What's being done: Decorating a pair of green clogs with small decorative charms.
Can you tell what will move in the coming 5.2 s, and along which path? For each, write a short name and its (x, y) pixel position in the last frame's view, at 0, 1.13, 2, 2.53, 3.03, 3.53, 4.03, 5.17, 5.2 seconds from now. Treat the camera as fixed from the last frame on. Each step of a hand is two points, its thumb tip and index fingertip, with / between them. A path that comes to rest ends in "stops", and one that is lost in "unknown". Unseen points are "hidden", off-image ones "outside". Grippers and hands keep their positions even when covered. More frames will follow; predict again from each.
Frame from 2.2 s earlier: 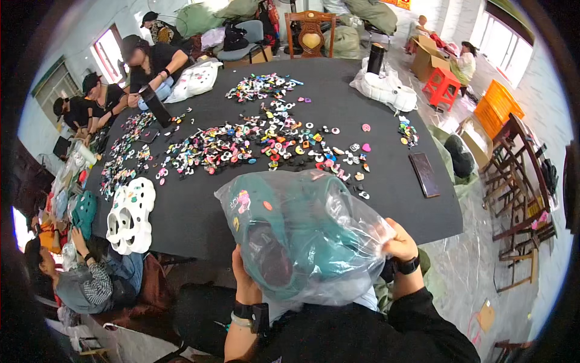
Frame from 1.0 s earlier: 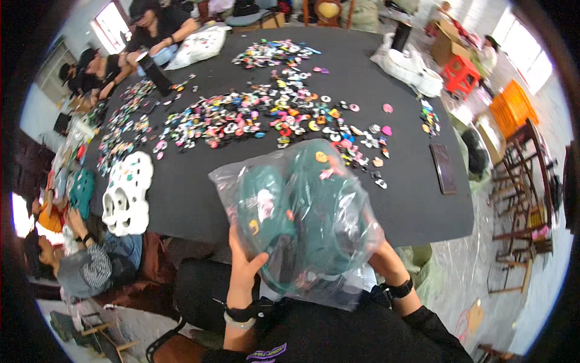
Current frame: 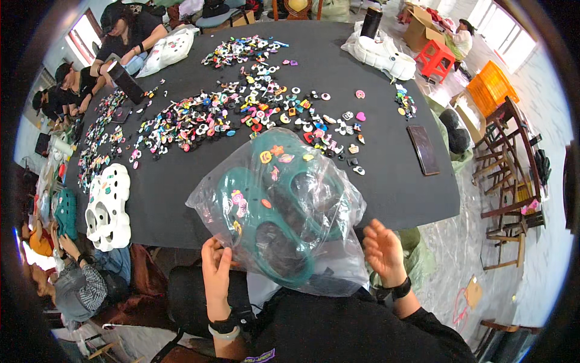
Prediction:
clear plastic bag: (279, 213) (282, 219) (214, 217) (166, 246) (159, 291) (260, 293) (246, 283) (228, 305) (231, 302)
green clog with unicorn charm: (260, 227) (278, 247) (311, 269) (270, 216) (232, 188) stops
green clog with small charms: (299, 180) (302, 192) (320, 206) (305, 166) (278, 156) (284, 165) stops
white and pink charm with black back: (285, 158) (287, 180) (317, 202) (294, 148) (271, 132) stops
round yellow charm: (266, 157) (266, 180) (292, 205) (275, 147) (255, 127) stops
orange starfish charm: (277, 150) (277, 171) (302, 194) (286, 142) (267, 124) stops
pink planet charm: (275, 172) hidden hidden (281, 161) (257, 142) stops
left hand: (227, 249)/(219, 236) (204, 237)/(202, 227) (143, 221)/(135, 209) (120, 302)/(119, 293) outside/(154, 350) outside/(272, 361) (205, 300)/(150, 273) (232, 303)/(222, 293) (231, 301)/(220, 291)
right hand: (382, 230)/(377, 225) (318, 246)/(289, 212) (355, 264)/(326, 240) (305, 210)/(287, 180) (289, 220)/(275, 185) (325, 301)/(299, 244) (281, 298)/(266, 292) (264, 334)/(218, 284) (259, 328)/(220, 279)

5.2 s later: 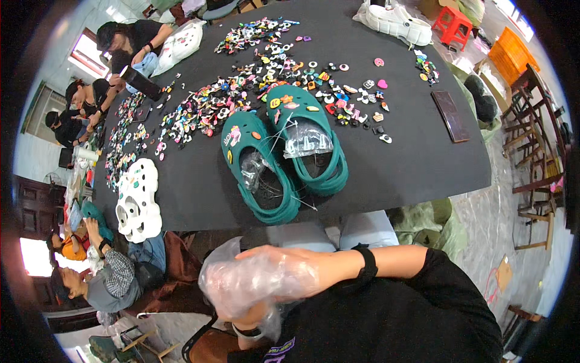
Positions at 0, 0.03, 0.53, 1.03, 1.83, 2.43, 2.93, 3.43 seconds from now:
clear plastic bag: (254, 281) (257, 278) (273, 282) (178, 269) (252, 270) (114, 226) (125, 213) (128, 210)
left hand: (259, 280)/(248, 270) (257, 278)/(246, 268) (280, 281)/(258, 243) (184, 270)/(189, 258) (259, 267)/(241, 253) (114, 221)/(107, 222) (134, 197)/(134, 197) (136, 213)/(128, 210)
right hand: (288, 311)/(244, 260) (283, 304)/(245, 255) (291, 281)/(288, 283) (282, 266)/(264, 220) (277, 282)/(254, 250) (344, 226)/(340, 180) (354, 230)/(353, 189) (356, 223)/(352, 188)

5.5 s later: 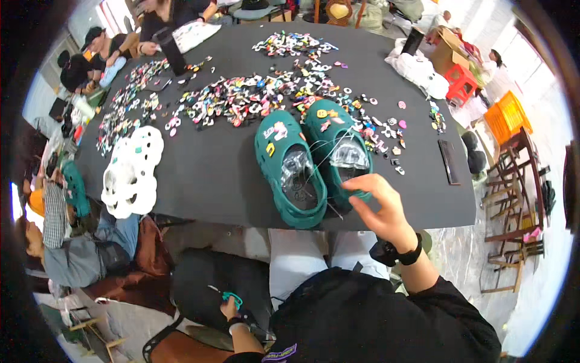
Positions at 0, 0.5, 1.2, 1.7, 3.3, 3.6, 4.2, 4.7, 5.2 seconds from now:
teal-handled scissors: (228, 297) (229, 263) (334, 228) (332, 222) (236, 297) stops
thin white plastic tie: (326, 154) (319, 157) (371, 186) (379, 195) (453, 226) (430, 217) hidden hidden hidden
left hand: (232, 296)/(232, 296) (218, 274)/(219, 247) (314, 248)/(301, 224) (302, 241)/(298, 224) (223, 285)/(218, 285) (200, 234)/(194, 225) (343, 141)/(339, 123) (373, 133)/(362, 120) (298, 170)/(304, 152)
right hand: (354, 201)/(350, 185) (305, 213)/(310, 195) (379, 205)/(384, 189) (369, 226)/(374, 210) (444, 251)/(444, 250) (445, 245)/(445, 241) outside outside (340, 330)/(337, 330)

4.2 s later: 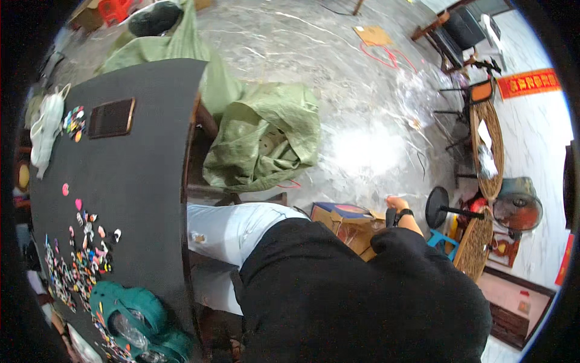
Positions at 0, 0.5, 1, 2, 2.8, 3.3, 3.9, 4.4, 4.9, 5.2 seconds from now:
green clog with unicorn charm: (145, 345) (145, 345) (145, 345) (134, 352) (130, 323) (130, 337) (122, 327) stops
green clog with small charms: (129, 313) (129, 313) (129, 313) (121, 312) (173, 316) (176, 351) (157, 354) (167, 358) (180, 357) (179, 354)
white and pink charm with black back: hidden hidden hidden (101, 318) (154, 317) (157, 342) (148, 350) (162, 352) (177, 354) (175, 351)
round yellow charm: hidden hidden hidden (101, 329) (147, 297) (166, 332) (163, 349) (177, 351) (191, 356) (189, 357)
orange starfish charm: hidden hidden hidden (96, 316) (160, 290) (179, 333) (170, 352) (186, 352) (202, 356) (202, 353)
pink planet charm: hidden hidden hidden hidden (164, 311) (174, 350) (162, 362) outside outside outside
left hand: outside outside outside (134, 331)/(125, 331) (169, 348)/(149, 347) outside/(144, 362) outside outside/(170, 362) outside outside/(180, 362)
right hand: (371, 207)/(373, 209) (374, 264)/(373, 264) (322, 228)/(322, 226) (140, 311)/(114, 292) (210, 321)/(190, 323) (204, 319)/(169, 317) (211, 335)/(181, 345) (198, 351)/(181, 349) (196, 356)/(189, 345) (193, 356)/(188, 343)

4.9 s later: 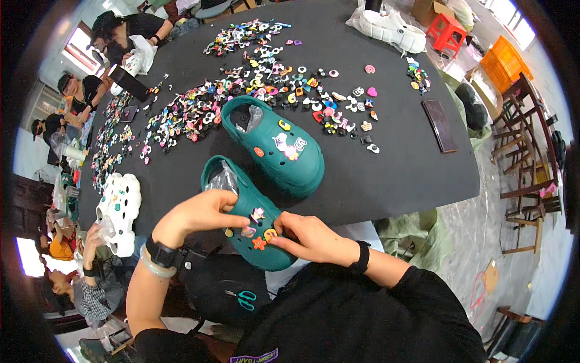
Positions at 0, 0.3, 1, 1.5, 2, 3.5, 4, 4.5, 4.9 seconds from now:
white and pink charm with black back: (257, 214) (258, 212) (266, 205) (271, 197) (277, 188) hidden (325, 185) (347, 170) (338, 178)
round yellow charm: (270, 235) (270, 233) (278, 232) (280, 230) (277, 231) hidden (355, 159) stops
left hand: (248, 224)/(240, 220) (240, 219)/(242, 216) (250, 220)/(258, 214) (254, 219)/(255, 215) (253, 220)/(252, 216) (249, 218)/(244, 219) stops
right hand: (274, 242)/(283, 233) (276, 240)/(286, 231) (259, 212)/(273, 211) (264, 199)/(269, 206) (277, 181)/(273, 198) (269, 234)/(281, 225) (335, 169)/(324, 170) (355, 174)/(346, 153) (312, 215)/(297, 205)

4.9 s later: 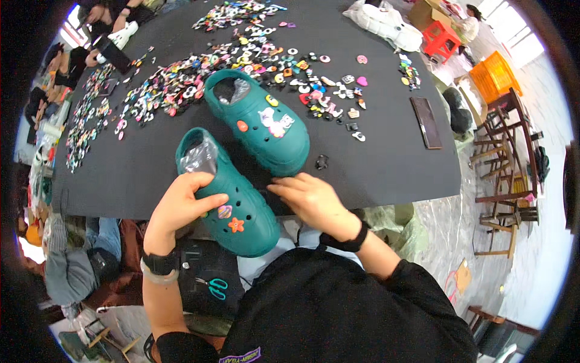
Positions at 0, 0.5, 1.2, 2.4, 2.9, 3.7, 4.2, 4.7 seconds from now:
orange starfish charm: (236, 225) (235, 227) (239, 225) hidden (312, 147) (327, 155) stops
pink planet charm: (224, 211) (223, 214) (229, 211) (242, 195) (229, 209) (225, 213) (239, 195) hidden
left hand: (225, 200)/(218, 200) (224, 200)/(218, 200) (230, 198)/(224, 185) (243, 180)/(234, 176) (226, 193)/(224, 191) (226, 191)/(214, 196) (226, 193)/(224, 194) (188, 190)/(181, 182)
right hand: (291, 199)/(277, 188) (340, 153)/(332, 147) (234, 236)/(249, 217) (251, 209)/(258, 205) (316, 152)/(319, 154) (222, 230)/(237, 209) (238, 199)/(248, 199) (327, 166)/(333, 159)

